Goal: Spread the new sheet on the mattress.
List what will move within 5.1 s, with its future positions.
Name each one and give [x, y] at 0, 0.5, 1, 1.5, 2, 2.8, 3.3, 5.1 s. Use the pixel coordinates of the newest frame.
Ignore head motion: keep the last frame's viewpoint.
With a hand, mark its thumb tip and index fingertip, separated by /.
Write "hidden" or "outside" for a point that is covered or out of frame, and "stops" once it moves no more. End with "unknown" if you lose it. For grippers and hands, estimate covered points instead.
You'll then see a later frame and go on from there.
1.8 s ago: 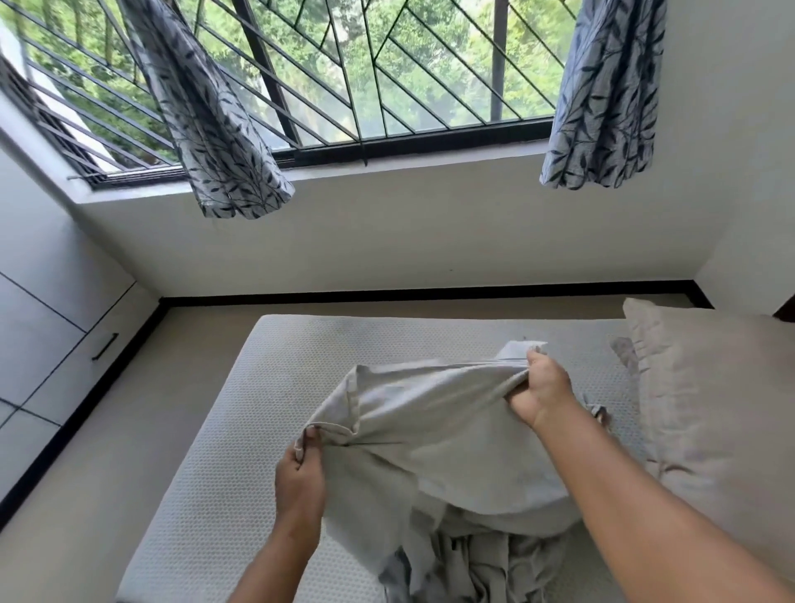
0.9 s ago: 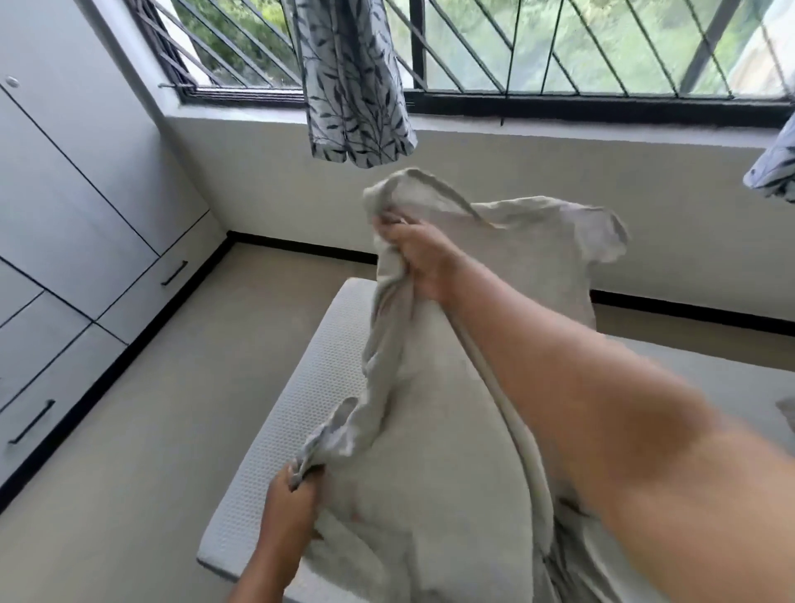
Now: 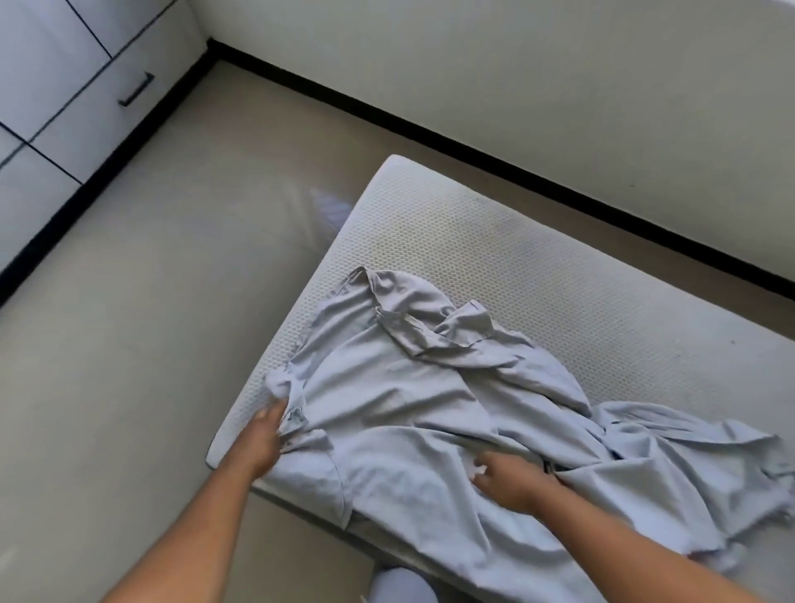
light grey bed sheet: [466, 429] [473, 434] [474, 409] [462, 324] [469, 348] [498, 391] [597, 455] outside
left hand: [281, 441]/[288, 397] [353, 421]/[346, 380] [429, 350]/[446, 327] [404, 132]/[409, 120] [465, 321]/[457, 295] [589, 467]/[563, 471] [677, 551]/[666, 544] outside
right hand: [471, 472]/[476, 459] [478, 458]/[487, 441] [490, 421]/[505, 396] [503, 416]/[531, 362] [501, 418]/[518, 381] [584, 487]/[578, 489] [675, 545]/[662, 551] outside

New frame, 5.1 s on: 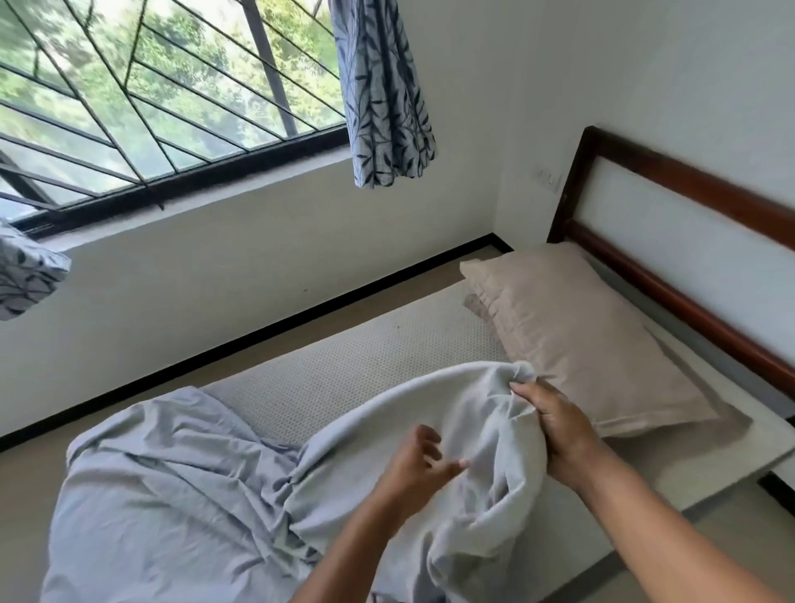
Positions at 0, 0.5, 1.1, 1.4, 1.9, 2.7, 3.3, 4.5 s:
light grey bed sheet: [311, 491] [464, 456] [608, 407] [620, 403] [656, 387] [739, 288] [786, 337] [623, 337]
left hand: [473, 463]/[448, 444] [442, 357]/[447, 357] [668, 309]/[645, 274] [783, 370]/[726, 345] [628, 244]/[641, 273] [602, 126]/[616, 121] [684, 147]/[683, 144] [651, 295]/[595, 312]
right hand: [511, 384]/[493, 384] [672, 350]/[629, 341] outside/[791, 311] [733, 310]/[707, 307] [682, 321]/[666, 330] outside outside [709, 324]/[693, 341]

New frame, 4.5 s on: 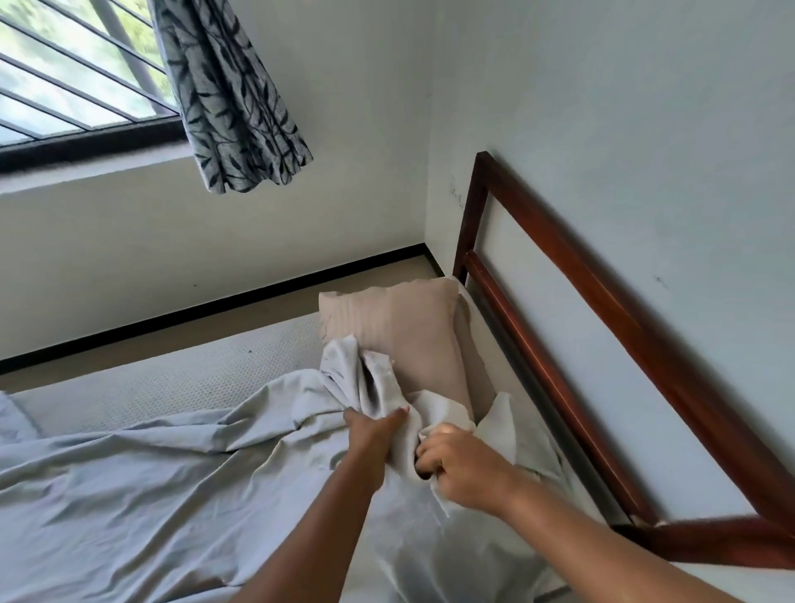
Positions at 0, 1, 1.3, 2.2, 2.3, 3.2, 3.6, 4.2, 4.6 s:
light grey bed sheet: [286, 485] [392, 352] stops
beige pillow: [404, 342] [404, 342] [407, 339] [405, 299] [409, 281] [421, 273] [398, 302] [233, 436] [216, 515]
beige pillow: [472, 361] [472, 361] [471, 354] [465, 286] [468, 269] [509, 176] [461, 219] [345, 299] [242, 368]
left hand: [408, 404]/[362, 406] [475, 390]/[445, 368] [466, 381]/[436, 372] [425, 319]/[425, 329] [425, 306]/[430, 311] [458, 314]/[461, 326] [396, 339]/[403, 339] [193, 482]/[204, 464] [173, 571]/[224, 527]
right hand: [437, 465]/[416, 483] [482, 383]/[489, 381] [464, 386]/[481, 387] [459, 319]/[465, 325] [465, 306]/[471, 311] [524, 245]/[543, 252] [486, 295]/[497, 287] [363, 385]/[363, 374] [270, 397]/[256, 397]

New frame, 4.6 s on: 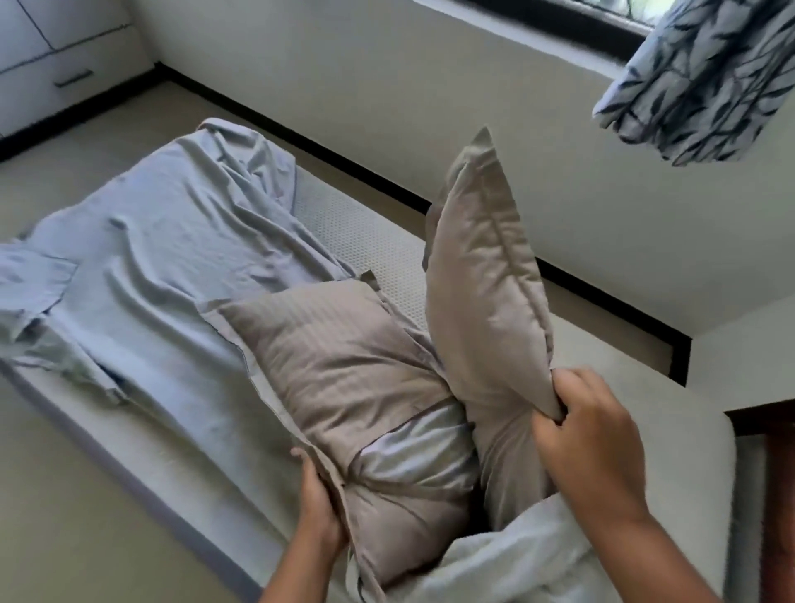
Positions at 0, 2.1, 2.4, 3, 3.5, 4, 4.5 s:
light grey bed sheet: [186, 286] [452, 480] [513, 534] outside outside outside [524, 568]
beige pillow: [354, 410] [251, 480] [251, 480] [251, 480] [251, 480] [251, 480] hidden
beige pillow: [491, 323] [254, 311] [264, 327] stops
left hand: [309, 436]/[359, 438] [222, 358]/[239, 359] [359, 514]/[327, 512] [628, 559]/[645, 536] outside outside outside
right hand: [551, 418]/[552, 411] outside outside outside outside outside outside

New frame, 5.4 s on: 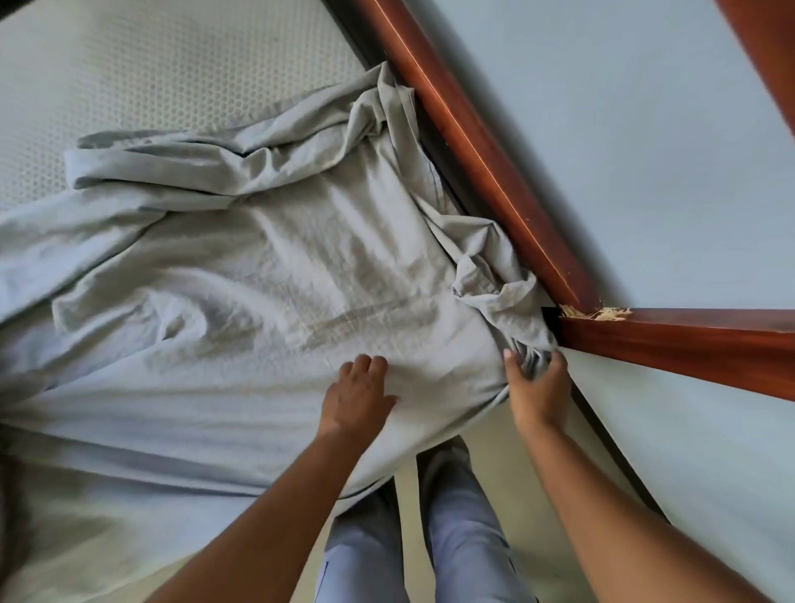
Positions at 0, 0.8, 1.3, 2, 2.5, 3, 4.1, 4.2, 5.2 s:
light grey bed sheet: [273, 311] [294, 309] [263, 309] [206, 249] [287, 205] [274, 96] [228, 121] [232, 126] [212, 95]
left hand: [398, 394]/[385, 366] [396, 382]/[387, 377] [405, 399]/[398, 392] [327, 155]/[292, 107] [262, 60]/[268, 56] outside outside outside outside
right hand: [509, 351]/[542, 351] [458, 370]/[483, 332] [458, 293]/[480, 273] [350, 45]/outside [327, 14]/outside outside [331, 15]/outside [330, 15]/outside [332, 16]/outside

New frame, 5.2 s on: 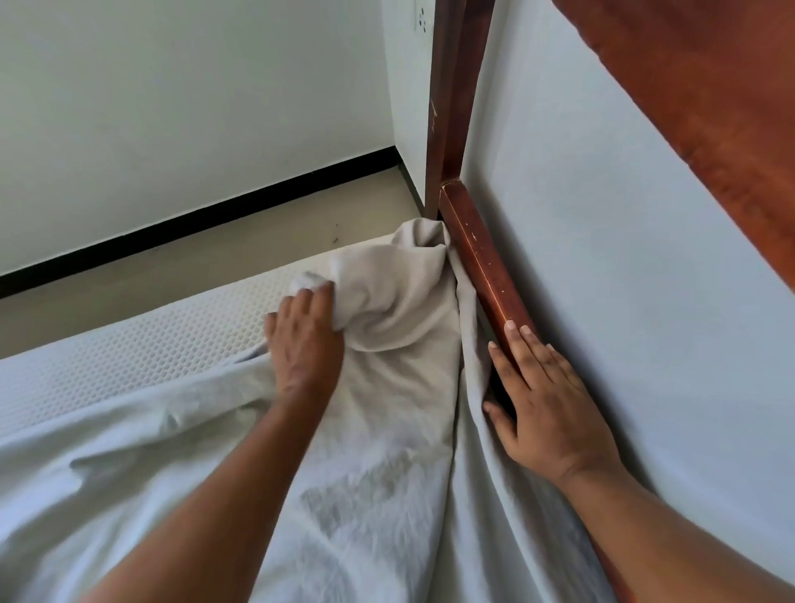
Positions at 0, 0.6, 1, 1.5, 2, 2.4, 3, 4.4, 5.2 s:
light grey bed sheet: [342, 460] [340, 496] [334, 391] [318, 414] [314, 440] [320, 503] [331, 602] outside outside
left hand: [326, 324]/[333, 296] [374, 347]/[382, 339] outside [440, 365]/[408, 333] [445, 382]/[431, 364] outside outside outside outside
right hand: [493, 398]/[501, 343] [495, 399]/[502, 343] [494, 399]/[503, 345] [492, 399]/[502, 345] [490, 391]/[500, 338] [485, 391]/[496, 336] outside outside outside

